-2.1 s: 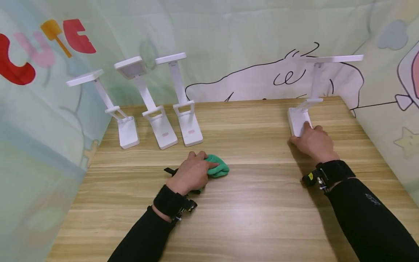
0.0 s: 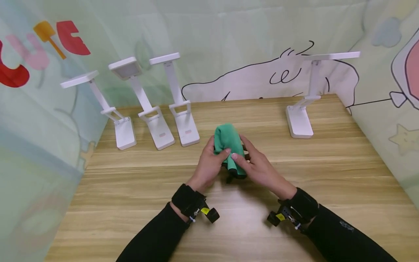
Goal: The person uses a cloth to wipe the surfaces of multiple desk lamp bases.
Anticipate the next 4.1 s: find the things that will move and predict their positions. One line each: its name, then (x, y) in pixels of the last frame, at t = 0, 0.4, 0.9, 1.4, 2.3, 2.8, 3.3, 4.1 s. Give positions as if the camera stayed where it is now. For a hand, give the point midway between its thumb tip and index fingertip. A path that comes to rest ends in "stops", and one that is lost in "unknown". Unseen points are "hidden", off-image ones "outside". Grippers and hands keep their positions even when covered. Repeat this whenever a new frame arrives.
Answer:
white folding desk lamp: (178, 98) (178, 98) (178, 98) (178, 98) (178, 98) (178, 98) (178, 98) (195, 105)
green cleaning cloth: (230, 148) (233, 145) (241, 146) (241, 143) (245, 140) (245, 142) stops
left hand: (232, 141) (229, 137) (239, 145) (232, 140) (208, 129) (203, 129) (202, 132) (215, 141)
right hand: (239, 144) (244, 139) (245, 135) (243, 135) (247, 132) (248, 135) stops

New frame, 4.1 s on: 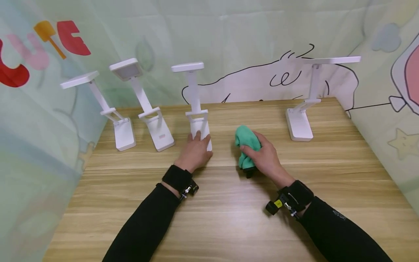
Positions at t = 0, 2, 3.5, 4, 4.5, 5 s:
white folding desk lamp: (196, 106) (236, 127) hidden (236, 128) stops
green cleaning cloth: (247, 146) hidden (241, 157) (250, 148) (254, 169) (232, 149)
left hand: (216, 143) (231, 161) unknown

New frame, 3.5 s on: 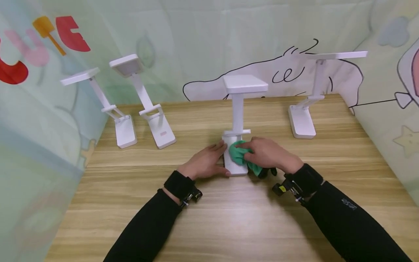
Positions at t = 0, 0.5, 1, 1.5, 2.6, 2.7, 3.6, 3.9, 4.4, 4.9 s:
green cleaning cloth: (243, 155) (251, 146) (256, 167) (234, 147) (241, 153) (240, 146) (244, 148) (245, 164) (241, 170) (247, 144)
right hand: (246, 151) (255, 136) (256, 161) (239, 147) (244, 153) (244, 147) (247, 144) (245, 164) (244, 171) (253, 140)

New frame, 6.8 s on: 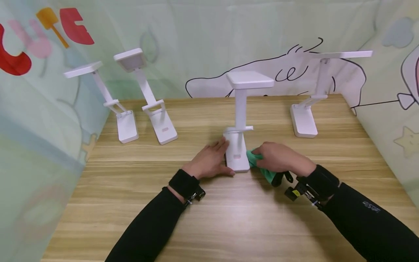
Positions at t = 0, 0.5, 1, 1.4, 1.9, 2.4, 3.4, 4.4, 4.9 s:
green cleaning cloth: (259, 165) (240, 168) (239, 166) (251, 164) (243, 167) (268, 147) (242, 148) (255, 136) (258, 164)
right hand: (259, 162) (243, 169) (244, 167) (257, 163) (252, 165) (271, 147) (245, 144) (260, 134) (261, 162)

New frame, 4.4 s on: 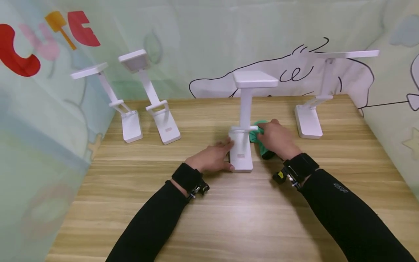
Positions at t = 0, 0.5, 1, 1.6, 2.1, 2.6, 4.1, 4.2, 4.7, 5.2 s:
green cleaning cloth: (259, 137) (261, 165) (255, 184) (254, 176) (250, 167) (219, 148) (226, 145) (230, 143) (245, 143) (240, 142)
right hand: (263, 135) (264, 163) (254, 173) (254, 172) (255, 152) (242, 156) (249, 161) stops

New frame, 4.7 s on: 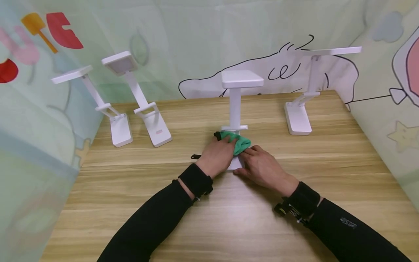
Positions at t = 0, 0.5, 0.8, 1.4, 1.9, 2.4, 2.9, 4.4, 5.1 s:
green cleaning cloth: (236, 142) (231, 141) (219, 150) (229, 142) (212, 137) (219, 142) (218, 164) (236, 146) (211, 141)
left hand: (239, 146) (233, 146) (220, 156) (229, 147) (218, 132) (218, 147) (216, 164) (237, 149) (213, 143)
right hand: (240, 162) (239, 160) (241, 160) (240, 161) (241, 160) (239, 154) (240, 154) (246, 124) (246, 124)

